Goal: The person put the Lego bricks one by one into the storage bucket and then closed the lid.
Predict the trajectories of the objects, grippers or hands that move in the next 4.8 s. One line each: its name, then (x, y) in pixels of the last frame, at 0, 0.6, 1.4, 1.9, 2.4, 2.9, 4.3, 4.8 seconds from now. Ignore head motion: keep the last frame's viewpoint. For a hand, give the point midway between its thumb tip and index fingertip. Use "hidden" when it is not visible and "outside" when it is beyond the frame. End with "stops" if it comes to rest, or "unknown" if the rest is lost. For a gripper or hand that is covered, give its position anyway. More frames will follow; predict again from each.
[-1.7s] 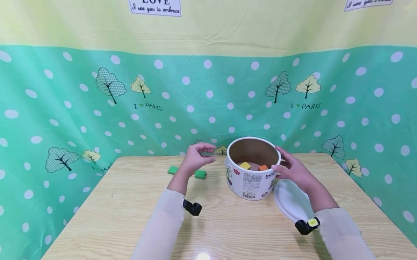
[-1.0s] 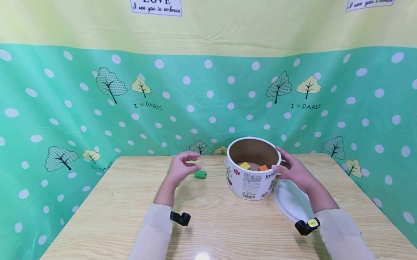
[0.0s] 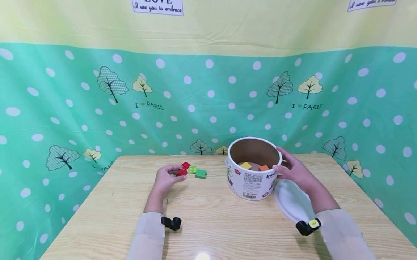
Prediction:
larger red Lego brick: (182, 173) (179, 175) (184, 175) (189, 170) (193, 166) (202, 164) (238, 149) (248, 144)
left hand: (180, 173) (178, 176) (179, 178) (183, 173) (189, 169) (198, 168) (234, 152) (245, 146)

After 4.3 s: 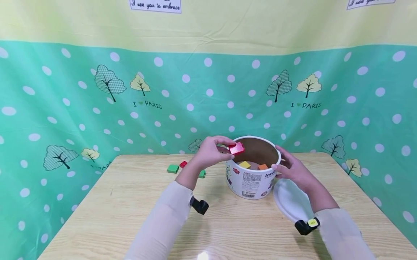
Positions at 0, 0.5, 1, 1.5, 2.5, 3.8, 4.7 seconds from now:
larger red Lego brick: (237, 148) (247, 143) (248, 144) hidden hidden hidden hidden
left hand: (233, 151) (244, 145) (245, 148) (243, 145) (218, 150) (178, 163) (171, 169)

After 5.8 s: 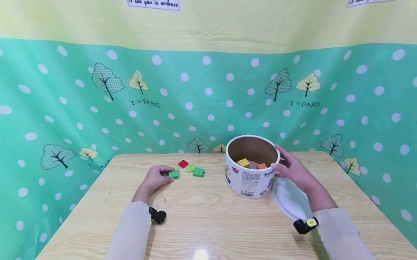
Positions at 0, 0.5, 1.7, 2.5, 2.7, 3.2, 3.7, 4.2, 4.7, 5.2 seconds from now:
green Lego brick: (174, 174) (170, 171) (187, 169) (203, 164) (210, 164) (227, 157) (238, 149) (243, 144) (244, 144) (253, 163)
left hand: (170, 175) (167, 173) (183, 171) (200, 167) (207, 166) (225, 160) (236, 150) (239, 144) stops

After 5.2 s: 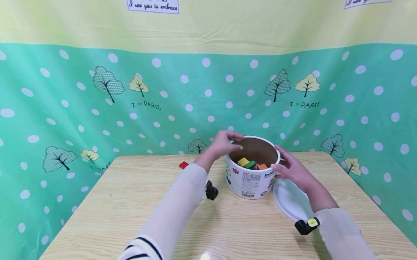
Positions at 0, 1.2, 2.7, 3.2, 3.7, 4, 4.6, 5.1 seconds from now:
left hand: (241, 144) (209, 150) (184, 162) (182, 166) (184, 167) (183, 169) (182, 171) (188, 170)

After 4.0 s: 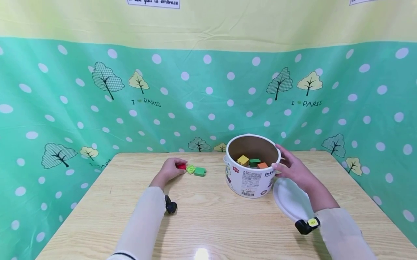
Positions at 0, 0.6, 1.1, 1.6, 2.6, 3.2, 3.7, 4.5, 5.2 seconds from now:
small red Lego brick: (181, 167) (180, 168) (187, 168) (194, 165) (205, 157) (218, 151) (228, 145) (240, 145) hidden
left hand: (183, 168) (182, 169) (188, 168) (196, 166) (208, 159) (221, 152) (232, 147) (242, 148) (244, 148)

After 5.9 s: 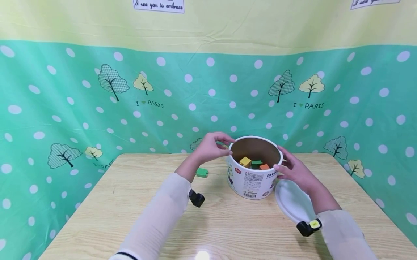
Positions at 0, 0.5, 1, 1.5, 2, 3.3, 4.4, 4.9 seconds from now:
left hand: (231, 149) (222, 152) (210, 155) (200, 161) (192, 168) (191, 174) (192, 175) (197, 172)

